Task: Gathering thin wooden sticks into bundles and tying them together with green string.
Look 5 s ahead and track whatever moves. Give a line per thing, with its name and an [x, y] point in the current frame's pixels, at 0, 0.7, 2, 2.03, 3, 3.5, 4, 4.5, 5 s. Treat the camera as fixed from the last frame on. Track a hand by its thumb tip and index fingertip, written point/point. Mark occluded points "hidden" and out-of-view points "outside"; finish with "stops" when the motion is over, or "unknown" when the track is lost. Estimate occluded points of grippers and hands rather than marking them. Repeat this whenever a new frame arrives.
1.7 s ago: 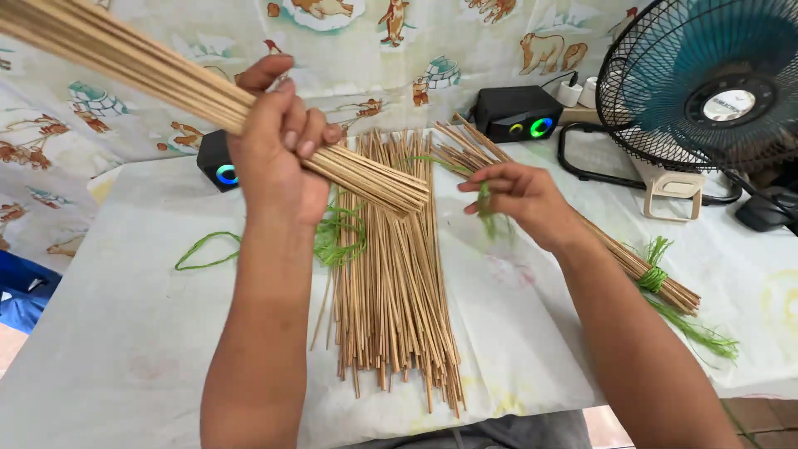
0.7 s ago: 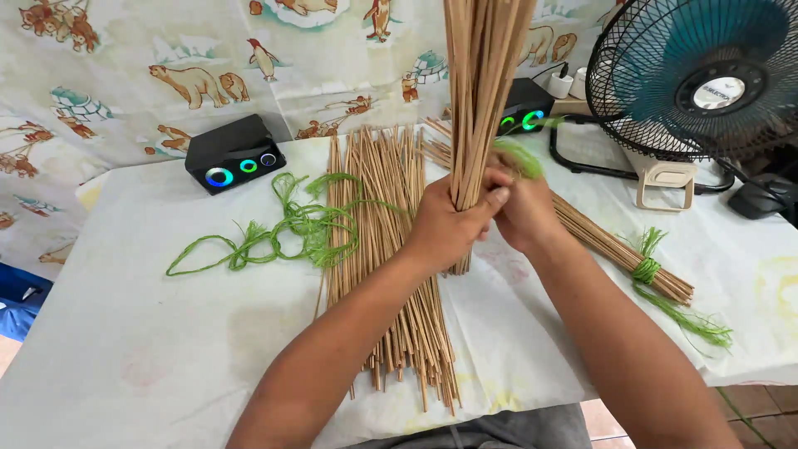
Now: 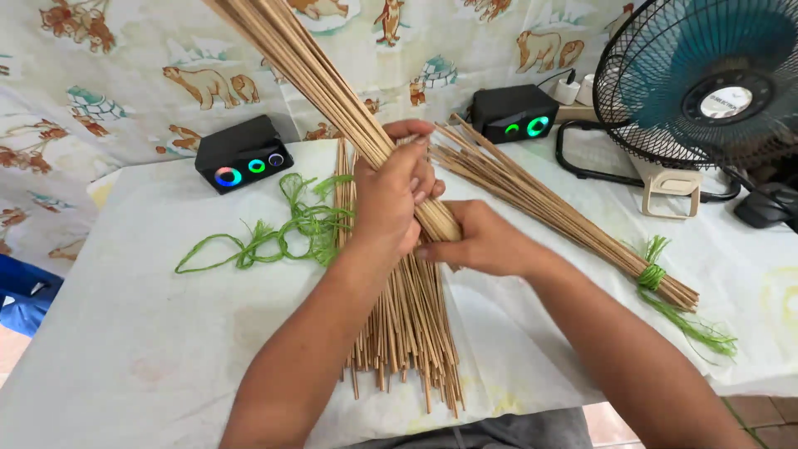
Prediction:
bundle of thin wooden sticks: [330, 97] [331, 107] [297, 235] [297, 238] [298, 240] [347, 205] [232, 178] [229, 208] [268, 221]
green string: [493, 209] [462, 254] [497, 199] [496, 202] [501, 201] [472, 200] [484, 219] [440, 182] [478, 227]
left hand: [424, 140]/[434, 127] [474, 188]/[488, 102] [513, 303]/[474, 214] [511, 301]/[469, 223] [511, 288]/[477, 273] [461, 184]/[467, 186] [412, 207]/[413, 215] [393, 171]/[399, 190] [433, 210]/[440, 217]
right hand: [425, 257]/[432, 249] [464, 219]/[489, 225] [513, 196]/[476, 187] [527, 191]/[475, 190] [612, 152]/[485, 151] [482, 244]/[458, 237] [518, 223]/[522, 219] [440, 271]/[432, 267] [458, 254]/[459, 256]

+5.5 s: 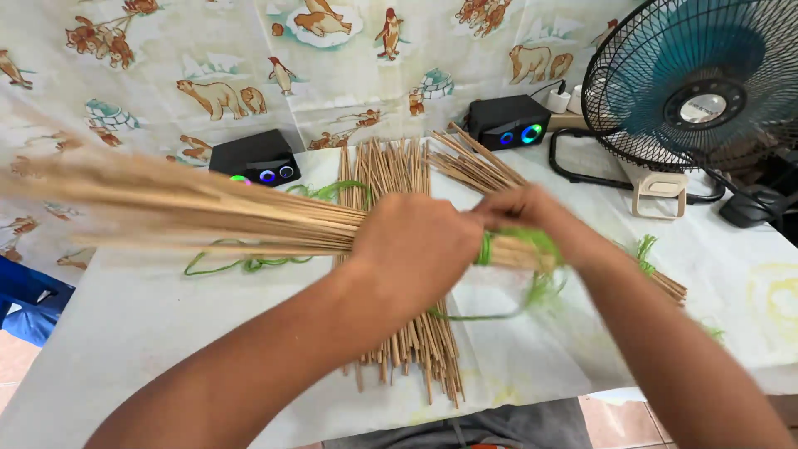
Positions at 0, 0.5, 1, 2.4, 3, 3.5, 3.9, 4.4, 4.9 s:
bundle of thin wooden sticks: [281, 222] [250, 215] [236, 225] [232, 240] [258, 265] [319, 284] [394, 289] [299, 296] [267, 300]
green string: [485, 247] [471, 242] [468, 224] [431, 215] [474, 279] [459, 258] [475, 245] [463, 233] [488, 313]
left hand: [447, 238]/[453, 249] [425, 249]/[423, 269] [407, 222]/[407, 235] [385, 207]/[388, 207] [436, 273]/[435, 287] [476, 281]/[446, 239] [479, 264]/[459, 219] [470, 257]/[460, 241] [481, 328]/[460, 328]
right hand: [472, 236]/[467, 235] [506, 198]/[495, 194] [494, 330]/[473, 318] [453, 320]/[448, 317] [456, 194]/[459, 217] [467, 225]/[461, 244] [482, 175]/[483, 188] [483, 300]/[510, 302] [455, 246]/[456, 256]

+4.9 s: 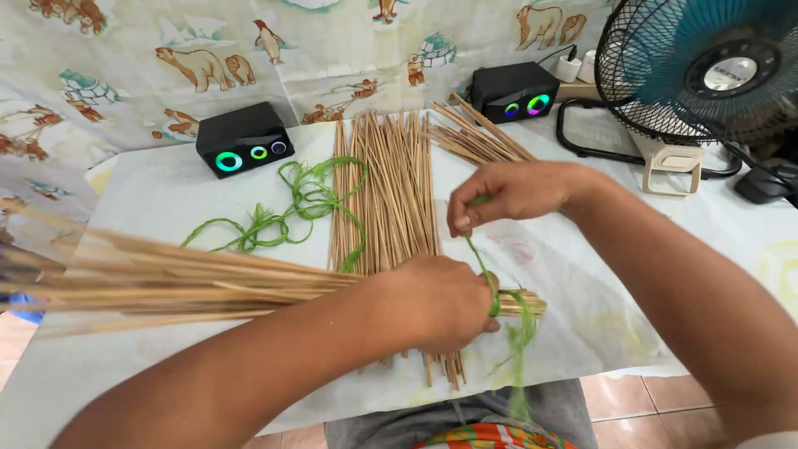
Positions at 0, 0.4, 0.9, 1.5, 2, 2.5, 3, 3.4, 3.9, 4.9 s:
bundle of thin wooden sticks: [262, 287] [265, 275] [369, 296] [430, 275] [425, 287] [418, 287] [409, 286] [412, 299] [418, 293] [426, 297]
green string: [493, 297] [483, 265] [498, 152] [459, 139] [445, 164] [434, 172] [424, 168] [455, 161] [468, 186] [453, 184]
left hand: [486, 313]/[463, 313] [479, 276]/[455, 272] [507, 153]/[488, 151] [447, 112]/[453, 120] [415, 137]/[431, 153] [409, 133]/[425, 147] [389, 111]/[410, 127] [471, 151]/[468, 168] [456, 136]/[475, 126] [439, 174]/[453, 173]
right hand: [458, 227]/[460, 238] [487, 226]/[491, 246] [499, 207]/[497, 228] [493, 114]/[480, 137] [505, 116]/[452, 135] [444, 168]/[444, 160] [426, 182]/[433, 162] [439, 176]/[437, 157] [445, 173]/[443, 175] [452, 167]/[449, 165]

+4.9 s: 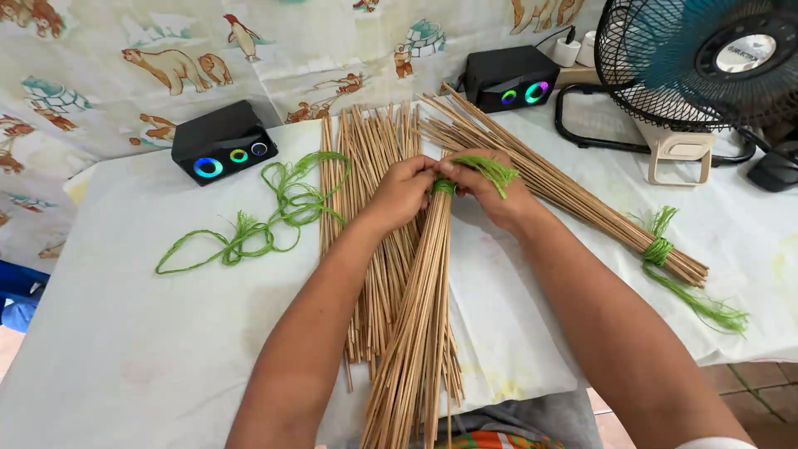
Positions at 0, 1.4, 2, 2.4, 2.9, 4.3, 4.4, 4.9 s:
bundle of thin wooden sticks: [420, 306] [423, 305] [419, 299] [420, 303] [422, 298] [412, 268] [405, 253] [435, 63]
green string: [445, 185] [449, 174] [439, 173] [438, 177] [439, 175] [456, 126] [498, 105] [568, 206]
left hand: [430, 174]/[445, 172] [435, 166]/[444, 165] [429, 160]/[442, 164] [431, 160]/[436, 166] [420, 150]/[423, 167] [364, 135]/[376, 138] [366, 145]/[374, 151] [380, 156]/[384, 156]
right hand: [442, 167]/[440, 164] [453, 174]/[458, 130] [454, 164]/[447, 158] [448, 164]/[446, 161] [448, 163]/[454, 183] [445, 161]/[433, 147] [487, 137]/[482, 118] [553, 147]/[556, 102]

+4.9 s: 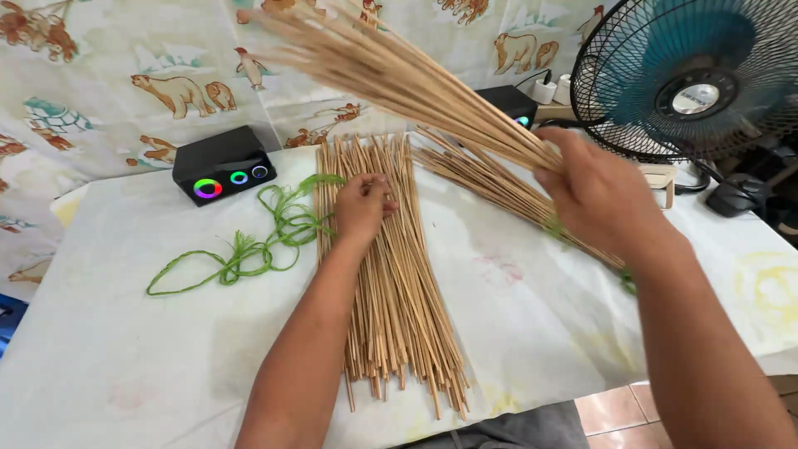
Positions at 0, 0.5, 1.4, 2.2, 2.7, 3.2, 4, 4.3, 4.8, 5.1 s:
bundle of thin wooden sticks: [436, 97] [536, 179] [552, 145] [514, 227] [519, 215] [571, 221] [609, 225] stops
green string: [557, 227] [641, 290] [637, 279] [629, 358] [637, 325] [717, 342] [706, 272] stops
stick bundle tied with green string: [524, 200] [524, 200] [524, 200] [524, 200] [536, 199] [584, 207] [614, 203] stops
bunch of loose wooden sticks: [401, 264] [401, 264] [401, 264] [401, 264] [401, 264] [401, 264] [401, 264] [401, 264] [437, 265] [434, 263]
left hand: [380, 180]/[383, 180] [382, 182]/[388, 181] [383, 180]/[388, 179] [384, 184]/[388, 183] [385, 185]/[389, 182] [387, 183]/[390, 183] [394, 179]/[396, 177] [391, 157]/[390, 153] [396, 231]/[390, 224] [398, 239]/[395, 228]
right hand: [542, 174]/[543, 135] [604, 226]/[587, 189] [618, 228]/[615, 176] [548, 281]/[550, 240] [559, 265]/[554, 224] [621, 277]/[621, 214] [486, 269]/[477, 237] [416, 259]/[416, 235] [413, 264]/[410, 237] [410, 266]/[411, 237]

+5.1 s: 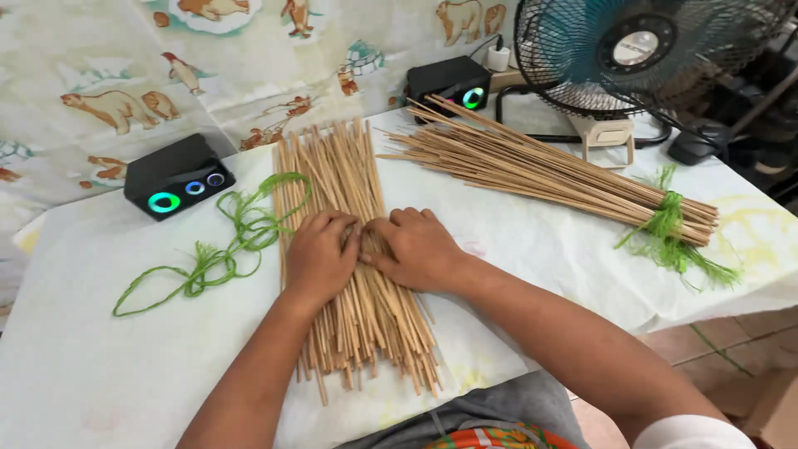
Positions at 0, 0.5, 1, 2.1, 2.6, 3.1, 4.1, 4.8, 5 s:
bunch of loose wooden sticks: [378, 253] [382, 248] [389, 250] [406, 245] [415, 242] [416, 241] [414, 238] [423, 236] [423, 232]
left hand: [355, 232]/[352, 221] [347, 232]/[351, 221] [352, 235]/[358, 221] [357, 240]/[372, 229] [361, 246]/[378, 236] [364, 253]/[382, 237] [359, 244]/[368, 213] [374, 253]/[384, 230] [381, 263]/[393, 231]
right hand: [369, 257]/[370, 227] [370, 257]/[366, 229] [376, 254]/[373, 222] [381, 248]/[379, 209] [387, 243]/[390, 191] [378, 249]/[388, 194] [379, 230]/[396, 185] [401, 226]/[404, 179] [403, 220]/[403, 175]

